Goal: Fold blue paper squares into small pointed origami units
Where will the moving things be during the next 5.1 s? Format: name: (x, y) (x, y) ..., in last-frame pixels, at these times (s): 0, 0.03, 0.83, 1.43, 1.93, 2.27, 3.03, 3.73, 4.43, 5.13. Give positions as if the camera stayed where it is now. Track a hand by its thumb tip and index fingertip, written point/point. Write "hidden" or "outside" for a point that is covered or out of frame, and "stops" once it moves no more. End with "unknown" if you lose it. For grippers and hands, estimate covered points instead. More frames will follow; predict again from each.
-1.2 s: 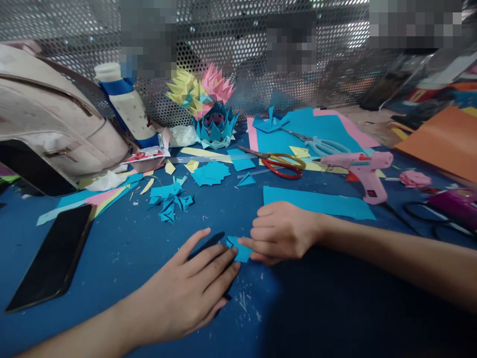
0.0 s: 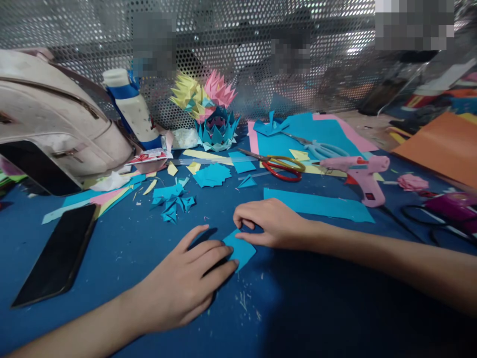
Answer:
left hand: (216, 280)/(239, 265) (216, 279)/(239, 264) (221, 283)/(237, 258) (221, 283)/(237, 258) (221, 286)/(237, 259) (221, 289)/(239, 260) (219, 288)/(239, 260) (219, 289)/(237, 267) (220, 283)/(235, 259) (219, 279)/(231, 257)
right hand: (237, 236)/(242, 229) (238, 236)/(241, 229) (238, 232)/(243, 235) (238, 237)/(248, 236) (238, 238)/(248, 237) (241, 233)/(240, 234) (238, 232)/(244, 232) (238, 234)/(238, 237) (229, 233)/(231, 237) (234, 237)/(233, 238)

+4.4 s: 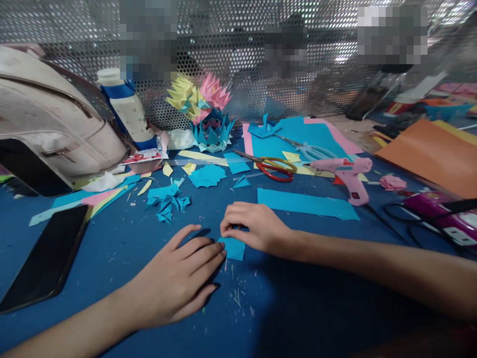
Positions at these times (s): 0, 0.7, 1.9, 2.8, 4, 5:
left hand: (215, 280)/(230, 256) (213, 276)/(226, 255) (218, 283)/(227, 249) (217, 283)/(230, 248) (226, 290)/(230, 242) (225, 285)/(229, 239)
right hand: (224, 231)/(225, 235) (228, 235)/(228, 236) (242, 237)/(246, 237) (234, 227)/(235, 227) stops

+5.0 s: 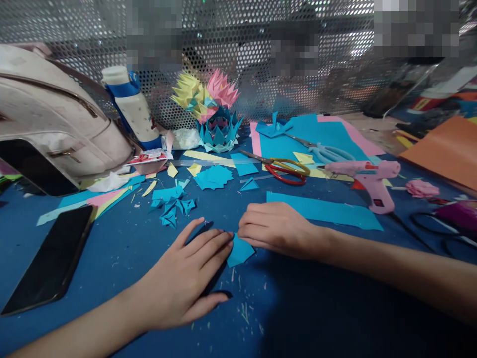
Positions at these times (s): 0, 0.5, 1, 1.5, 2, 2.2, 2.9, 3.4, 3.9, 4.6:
small blue origami paper: (240, 250) (240, 250) (238, 267) (237, 266) (237, 265) (237, 265) (235, 268) stops
left hand: (232, 300)/(237, 248) (236, 310)/(236, 249) (232, 305)/(235, 256) (230, 292)/(236, 265) (230, 291)/(235, 264) (230, 290)/(236, 264) (230, 305)/(239, 275) (226, 306)/(237, 271) (226, 306)/(238, 273) (226, 301)/(236, 270)
right hand: (241, 237)/(243, 238) (242, 236)/(242, 236) (239, 249)/(239, 250) (240, 252)/(242, 254) (242, 253)/(245, 255) (242, 253)/(245, 255) (238, 258)/(234, 254) (239, 268)/(241, 256) (240, 265)/(254, 264) (240, 269)/(252, 271)

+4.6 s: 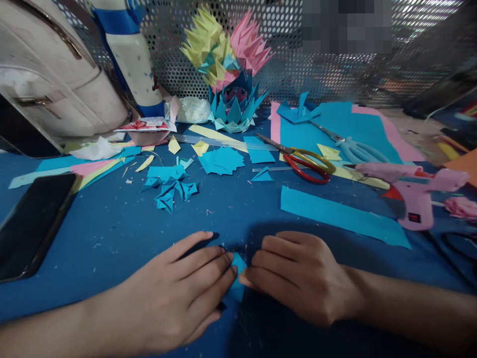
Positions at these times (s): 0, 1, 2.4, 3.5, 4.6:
left hand: (225, 310)/(240, 275) (238, 330)/(238, 290) (231, 321)/(236, 288) stops
right hand: (247, 276)/(259, 278) (242, 280)/(241, 261) (264, 281)/(249, 280) (267, 306)/(247, 296) (257, 292)/(239, 284)

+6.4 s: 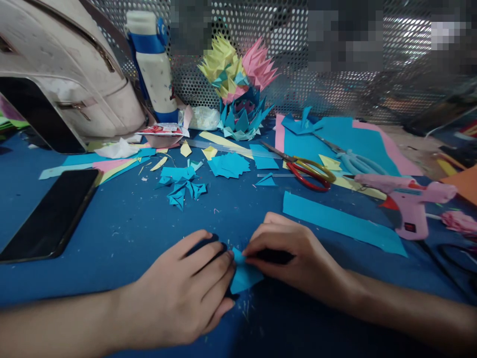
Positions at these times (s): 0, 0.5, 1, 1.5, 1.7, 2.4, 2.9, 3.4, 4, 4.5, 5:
small blue origami paper: (244, 272) (243, 272) (243, 273) (244, 275) (244, 275) (241, 274) (244, 275) (247, 275) (248, 274) (253, 270) (255, 264)
left hand: (233, 294)/(240, 269) (235, 291)/(237, 266) (236, 291)/(237, 265) (236, 298)/(242, 264) (236, 297)/(243, 263) (212, 264)/(240, 253) (222, 284)/(248, 266) (225, 291)/(249, 265) (227, 296)/(248, 270) (228, 295)/(246, 271) (229, 295)/(249, 265)
right hand: (246, 255)/(245, 256) (250, 263)/(242, 261) (249, 258)/(244, 255) (250, 259)/(249, 260) (251, 264)/(248, 262) (266, 272)/(253, 271) (264, 273)/(254, 270) (266, 288)/(260, 271) (257, 271)/(256, 267) (260, 250)/(256, 255) (253, 246)/(255, 250)

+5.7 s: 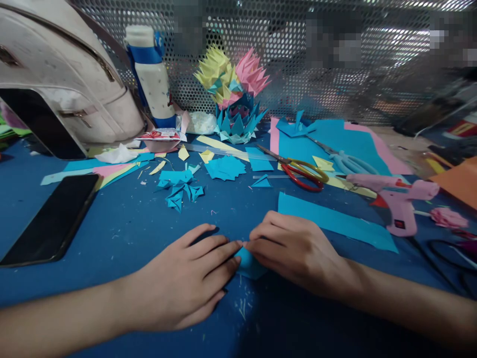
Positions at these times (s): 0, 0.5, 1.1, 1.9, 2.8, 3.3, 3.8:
small blue origami paper: (249, 263) (248, 263) (250, 263) (251, 265) (243, 277) stops
left hand: (225, 292)/(244, 263) (227, 295)/(245, 264) (227, 294)/(245, 265) (230, 306)/(248, 268) (230, 313)/(253, 270) (231, 312)/(256, 279) (232, 311)/(254, 277)
right hand: (252, 248)/(256, 252) (257, 246)/(263, 257) (246, 245)/(252, 243) (252, 250)/(240, 240) (250, 257)/(242, 257) (252, 263)/(251, 264) (249, 260)/(249, 262)

